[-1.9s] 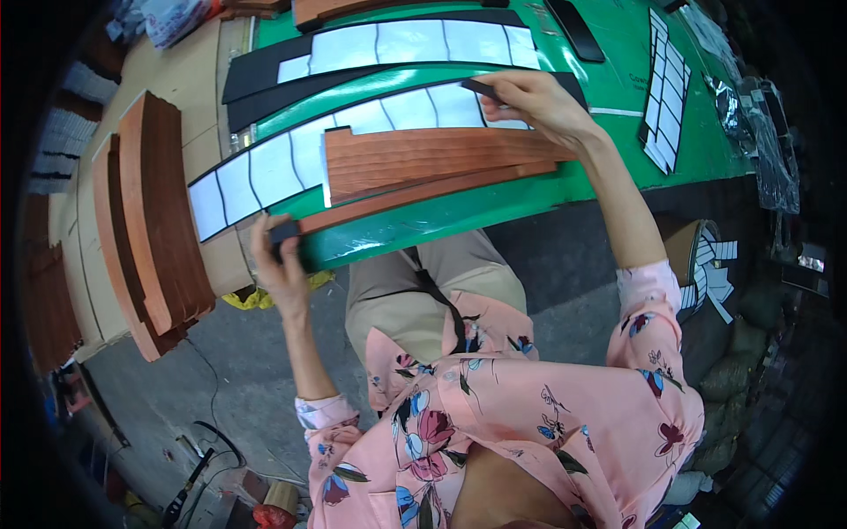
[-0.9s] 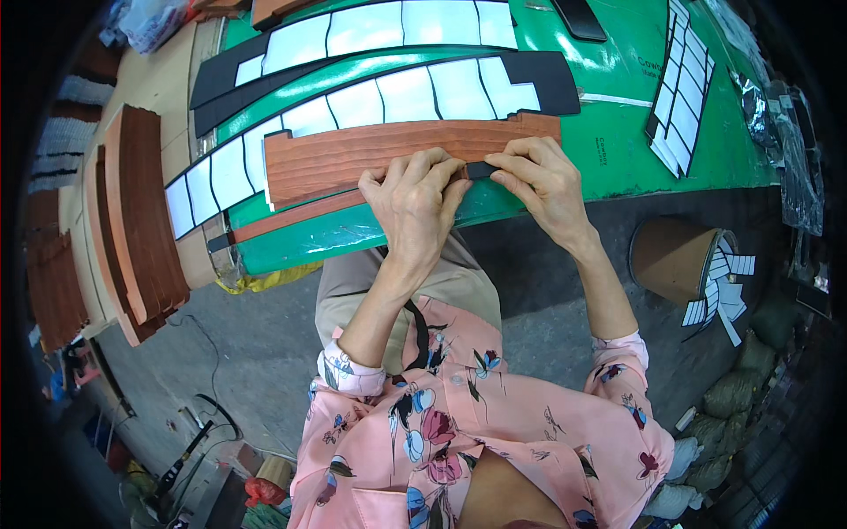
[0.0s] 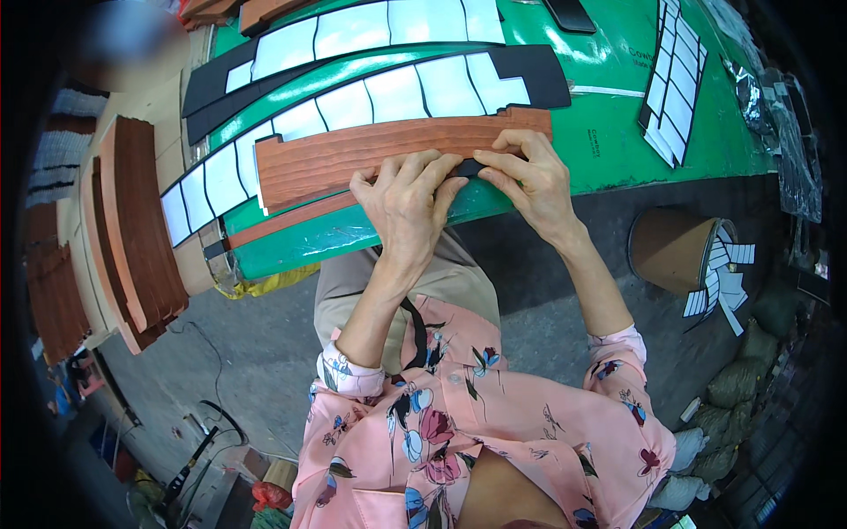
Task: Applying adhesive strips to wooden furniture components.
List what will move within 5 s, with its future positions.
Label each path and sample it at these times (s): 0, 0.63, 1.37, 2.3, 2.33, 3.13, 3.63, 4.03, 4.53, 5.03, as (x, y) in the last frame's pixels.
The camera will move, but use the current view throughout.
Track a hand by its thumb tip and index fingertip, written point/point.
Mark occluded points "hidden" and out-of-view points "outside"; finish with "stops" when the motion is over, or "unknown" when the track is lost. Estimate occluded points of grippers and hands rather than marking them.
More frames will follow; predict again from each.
notched brown wooden panel: (355, 197) (352, 197) (396, 151) (378, 141) stops
notched brown wooden panel: (112, 227) (112, 227) (112, 227) (88, 291) (89, 295) (405, 193) (417, 193) (424, 197) (409, 191) (401, 205)
small black adhesive pad: (470, 168) (478, 165) (544, 122) hidden hidden hidden hidden hidden hidden hidden
small black adhesive pad: hidden hidden hidden hidden hidden hidden hidden (514, 73) (543, 66) (309, 231)
left hand: (460, 181)/(451, 160) (445, 184)/(458, 162) (252, 205)/(236, 186) (102, 288)/(96, 274) (117, 293)/(109, 273) (289, 238)/(264, 221) (297, 223)/(275, 211) (295, 226)/(274, 217) (304, 218)/(279, 207) (317, 233)/(293, 216)
right hand: (485, 176)/(484, 153) (497, 178)/(488, 159) (582, 132)/(582, 118) (523, 143)/(515, 124) (470, 161)/(461, 139) (468, 192)/(459, 168) (521, 82)/(516, 68) (519, 84)/(519, 77) (545, 60)/(533, 59) (318, 237)/(305, 217)

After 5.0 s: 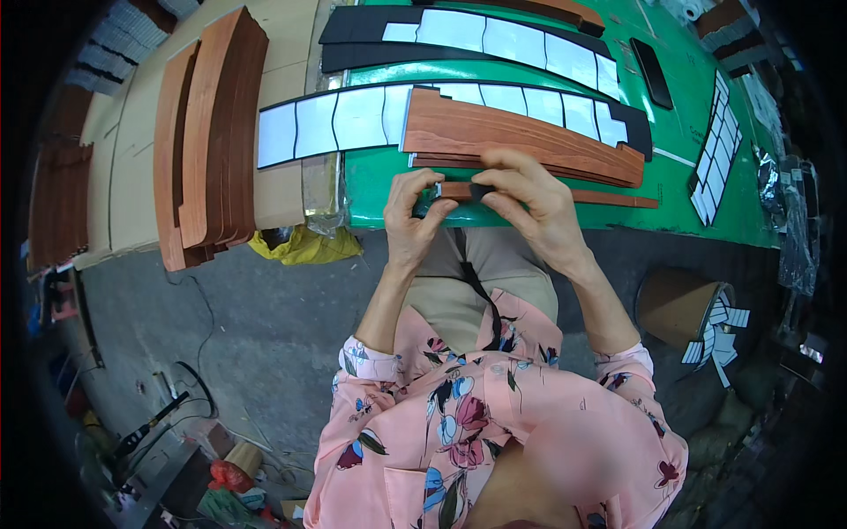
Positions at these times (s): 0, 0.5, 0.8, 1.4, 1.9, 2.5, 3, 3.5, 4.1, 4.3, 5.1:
notched brown wooden panel: (556, 197) (546, 195) (548, 192) (550, 192) (559, 195) (563, 189) (543, 188) (533, 182) (521, 185) (481, 179) (494, 182)
small black adhesive pad: (482, 192) (456, 191) (457, 190) (456, 190) (465, 191) (463, 189) (472, 201) (474, 205) (442, 184) (336, 176) (354, 170)
small black adhesive pad: hidden hidden hidden hidden hidden hidden hidden (415, 27) (469, 45) (571, 102) (588, 194)
left hand: (456, 201)/(438, 177) (458, 201)/(447, 181) (459, 201)/(447, 181) (460, 201)/(447, 180) (459, 201)/(446, 180) (454, 203)/(455, 192) (460, 211)/(461, 200) (464, 214)/(465, 200) (423, 195)/(427, 180) (331, 184)/(326, 169) (567, 199)/(565, 183)
right hand: (489, 200)/(483, 178) (467, 201)/(462, 181) (468, 200)/(461, 179) (466, 200)/(460, 179) (479, 199)/(474, 173) (490, 199)/(472, 182) (423, 30)/(422, 27) (422, 28)/(418, 26) (480, 39)/(467, 51) (582, 106)/(559, 100) (596, 206)/(600, 189)

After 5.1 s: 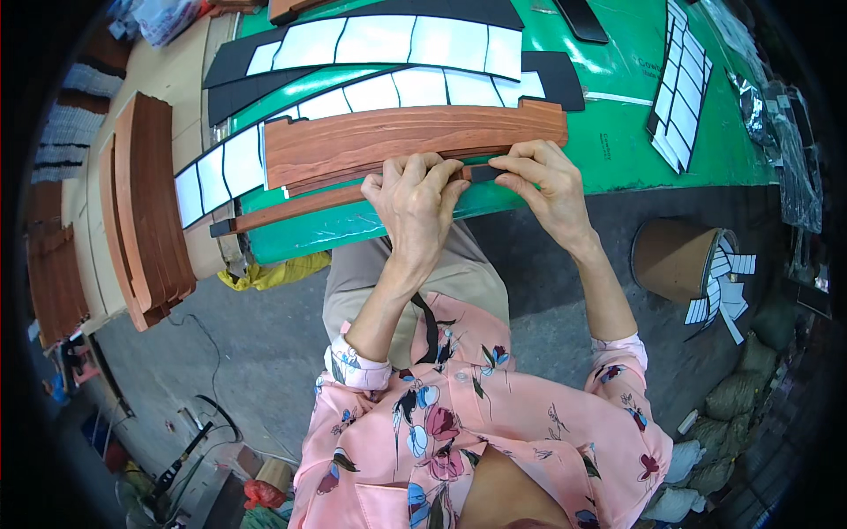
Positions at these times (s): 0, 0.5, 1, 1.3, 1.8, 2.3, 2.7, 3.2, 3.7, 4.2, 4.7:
notched brown wooden panel: (357, 193) (356, 194) (355, 194) (356, 194) (357, 195) (356, 193) (363, 193) (361, 190) (405, 136) (410, 131) (410, 131)
notched brown wooden panel: (126, 205) (126, 205) (126, 205) (126, 205) (126, 205) (126, 205) (126, 205) (126, 205) (126, 205) (124, 195) (129, 161)
small black adhesive pad: (221, 229) (220, 228) (220, 228) (220, 229) (220, 230) (215, 229) (220, 229) (232, 223) (266, 126) hidden hidden
small black adhesive pad: (486, 172) (478, 172) (476, 173) (475, 172) (476, 173) (477, 170) (494, 171) (494, 169) (556, 113) hidden hidden
left hand: (462, 184)/(454, 166) (462, 185)/(455, 167) (462, 185)/(455, 168) (463, 186)/(460, 165) (465, 186)/(462, 166) (465, 183)/(460, 166) (454, 189)/(481, 167) (284, 240)/(255, 231) (261, 171)/(249, 157) (149, 217)/(125, 212) (182, 235)/(137, 232)
right hand: (500, 183)/(499, 163) (494, 183)/(491, 162) (493, 181)/(489, 162) (491, 181)/(489, 162) (492, 183)/(489, 163) (502, 188)/(493, 170) (507, 195)/(493, 171) (510, 184)/(516, 157) (585, 139)/(590, 120) (604, 135)/(605, 116) (429, 178)/(416, 151)

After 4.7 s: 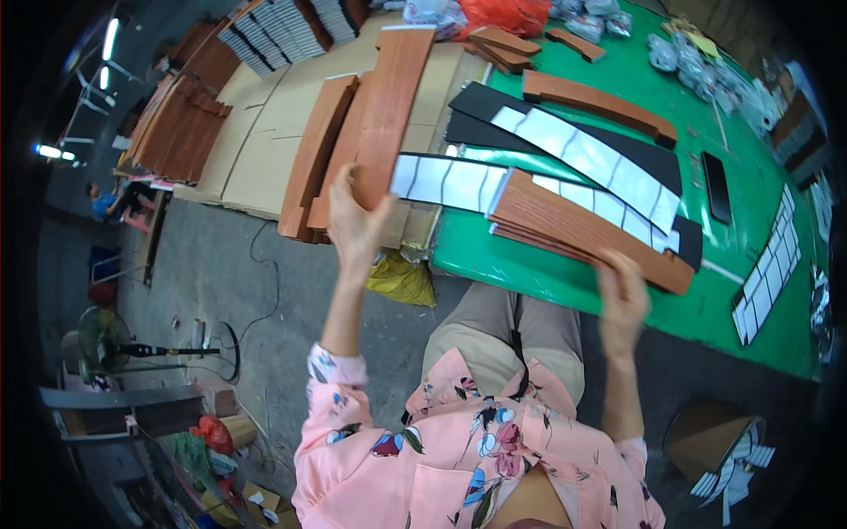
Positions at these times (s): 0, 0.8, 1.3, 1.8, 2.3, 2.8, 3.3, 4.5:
notched brown wooden panel: (390, 112) (581, 290) (591, 283) (588, 290) (587, 293) (591, 280) (589, 280) (573, 269)
small black adhesive pad: hidden hidden hidden hidden (666, 220) (694, 231) (521, 266) (509, 261)
left hand: (393, 199)/(355, 166) (489, 269)/(484, 236) (499, 263)/(493, 245) (494, 264)/(484, 247) (493, 265)/(481, 250) (499, 262)/(495, 246) (513, 275)/(508, 253) unknown
right hand: (604, 271)/(605, 250) (601, 318)/(595, 275) (680, 230)/(677, 226) (673, 221)/(675, 210) (669, 232)/(670, 226) (695, 230)/(686, 219) (523, 276)/(524, 259) (518, 272)/(516, 254)

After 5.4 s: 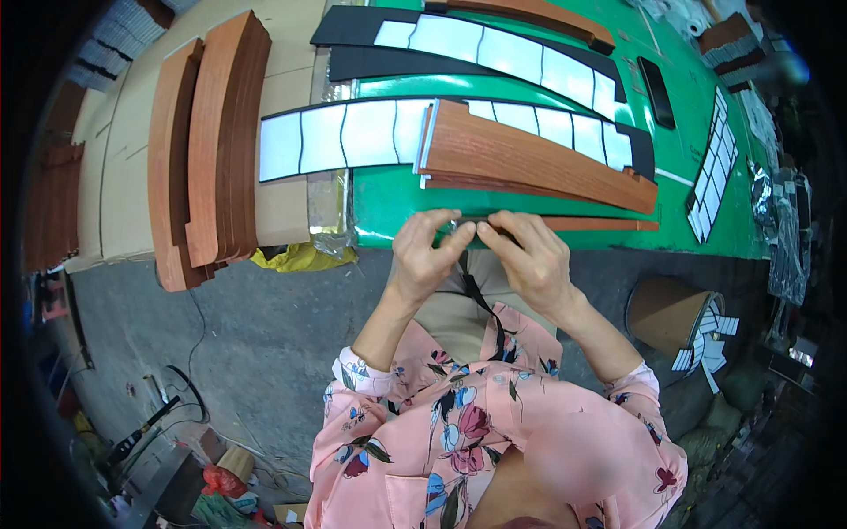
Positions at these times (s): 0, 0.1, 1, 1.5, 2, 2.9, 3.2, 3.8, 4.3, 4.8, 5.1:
notched brown wooden panel: (566, 224) (564, 222) (549, 224) (551, 215) (533, 215) (492, 209) (487, 220) stops
small black adhesive pad: (474, 222) (469, 221) (484, 233) (481, 213) (452, 208) (369, 210) (380, 198) stops
small black adhesive pad: hidden hidden hidden (410, 22) (458, 48) (641, 231) (605, 243) (592, 239) (588, 239) (591, 238) (596, 239)
left hand: (457, 234)/(470, 226) (457, 234)/(472, 227) (473, 243)/(472, 223) (471, 226)/(462, 204) (437, 223)/(434, 198) (569, 229)/(585, 214) (572, 246)/(582, 226) (579, 247)/(580, 231) (577, 247)/(579, 230) (580, 246)/(587, 232) (580, 246)/(587, 232)
right hand: (498, 246)/(485, 228) (497, 244)/(483, 224) (411, 30)/(408, 28) (411, 17)/(410, 20) (467, 43)/(454, 52) (648, 238)/(629, 219) (610, 251)/(609, 233) (599, 252)/(605, 235) (596, 250)/(602, 235) (595, 250)/(601, 234) (602, 253)/(607, 235)

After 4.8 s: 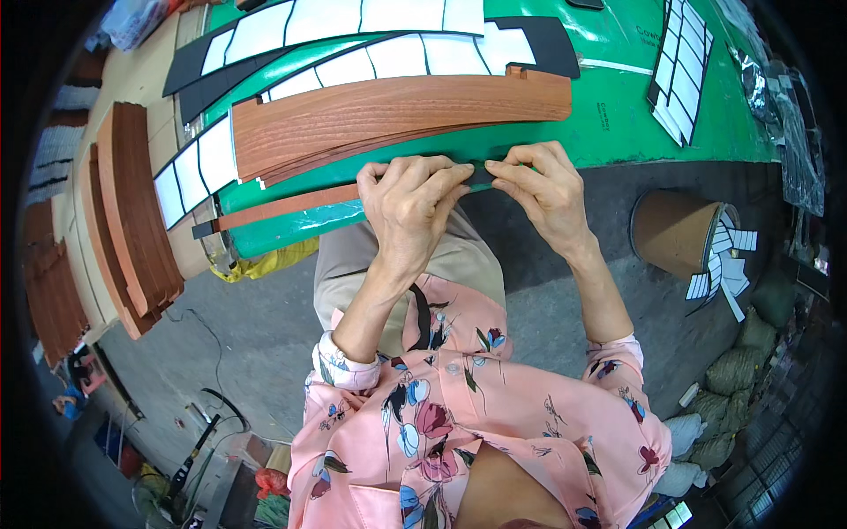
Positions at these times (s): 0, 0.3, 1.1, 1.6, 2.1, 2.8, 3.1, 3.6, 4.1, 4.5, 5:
notched brown wooden panel: (349, 193) (350, 191) (348, 195) (349, 181) (339, 191) (361, 189) (406, 97) stops
notched brown wooden panel: (110, 212) (110, 212) (110, 212) (110, 212) (110, 212) (110, 212) (110, 212) (112, 210) (90, 265) (228, 259) (405, 166)
small black adhesive pad: (203, 230) (203, 230) (203, 232) (200, 212) (208, 238) (221, 229) hidden hidden hidden hidden hidden
small black adhesive pad: (479, 173) (489, 173) (483, 174) (484, 153) (480, 165) (514, 161) hidden hidden hidden hidden hidden
left hand: (464, 188)/(464, 169) (465, 188)/(464, 169) (462, 191)/(478, 178) (465, 168)/(461, 147) (465, 182)/(471, 161) (229, 241)/(219, 228) (235, 145)/(229, 136) (125, 237)/(112, 232) (97, 266)/(89, 270) (306, 250)/(252, 210) (280, 223)/(239, 203)
right hand: (497, 187)/(494, 164) (510, 187)/(509, 162) (495, 187)/(496, 174) (497, 169)/(499, 146) (501, 186)/(489, 160) (529, 165)/(535, 140) (596, 90)/(603, 71) (615, 104)/(615, 81) (629, 123)/(625, 101) (336, 267)/(292, 229) (469, 169)/(454, 145)

